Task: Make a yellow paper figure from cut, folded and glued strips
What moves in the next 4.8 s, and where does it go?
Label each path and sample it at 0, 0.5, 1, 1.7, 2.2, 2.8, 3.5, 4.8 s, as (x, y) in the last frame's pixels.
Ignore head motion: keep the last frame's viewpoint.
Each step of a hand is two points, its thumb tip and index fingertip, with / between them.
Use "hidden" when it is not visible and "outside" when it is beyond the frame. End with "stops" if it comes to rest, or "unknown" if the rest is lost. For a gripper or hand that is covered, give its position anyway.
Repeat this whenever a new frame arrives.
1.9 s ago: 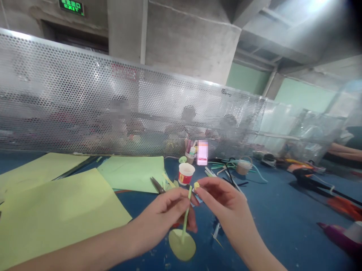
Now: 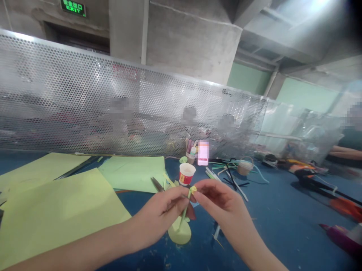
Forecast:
paper stem on a yellow oval base: (182, 221) (181, 222) (180, 209) (196, 194) (197, 197) stops
small rolled yellow paper piece: (193, 189) (191, 189) (180, 179) (202, 177) (200, 179) (202, 181) stops
red and yellow handled scissors: (160, 188) (160, 188) (160, 188) (160, 188) (160, 188) (160, 188) (163, 212) (132, 177)
left hand: (188, 198)/(196, 211) (188, 197)/(195, 208) (180, 184)/(186, 192) (171, 191)/(175, 187) (157, 199)/(158, 200) (148, 194)/(148, 195) (176, 234)/(182, 208) (135, 191)/(143, 190)
right hand: (196, 195)/(195, 189) (196, 192)/(193, 187) (186, 204)/(184, 202) (198, 193)/(198, 193) (196, 195)/(198, 196) (198, 200)/(199, 198) (200, 208)/(203, 216) (163, 242)/(161, 244)

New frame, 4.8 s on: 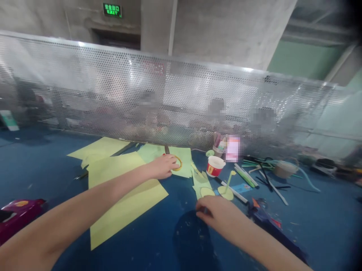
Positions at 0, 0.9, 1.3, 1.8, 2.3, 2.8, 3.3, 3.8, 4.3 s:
large yellow paper sheet: (123, 193) (123, 193) (133, 210) (137, 219) (141, 215) (141, 213) (139, 210) (139, 207) (140, 206)
left hand: (172, 171)/(178, 171) (176, 171)/(181, 170) (174, 168)/(182, 169) (175, 169)/(179, 166) outside/(148, 266) (131, 265)/outside (125, 262)/(120, 264) (127, 261)/(122, 264) (126, 265)/(138, 264)
right hand: (201, 213)/(198, 214) (161, 217)/(157, 209) (180, 236)/(171, 224) (187, 238)/(185, 243) (191, 238)/(191, 243) (187, 235)/(188, 239) (185, 233)/(187, 237) (185, 232)/(187, 236) (186, 232)/(187, 232)

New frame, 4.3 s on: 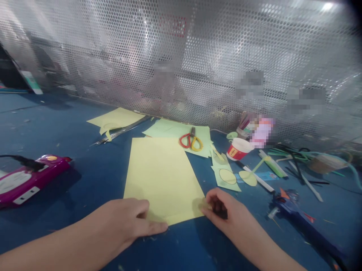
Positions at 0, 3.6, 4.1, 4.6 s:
large yellow paper sheet: (162, 178) (158, 186) (190, 133) (191, 166)
right hand: (206, 208)/(208, 208) (188, 231)/(182, 225) (271, 143)/(265, 144) (252, 143)/(233, 147)

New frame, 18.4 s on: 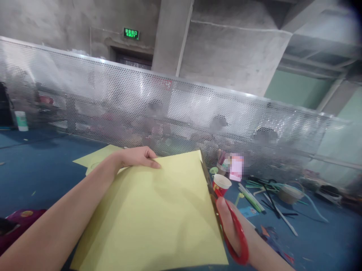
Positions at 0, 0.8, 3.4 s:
red and yellow handled scissors: (218, 205) (216, 196) (214, 196)
large yellow paper sheet: (157, 213) (156, 215) (167, 204)
left hand: (160, 168)/(153, 172) (160, 169)/(152, 173) (185, 154)/(184, 157)

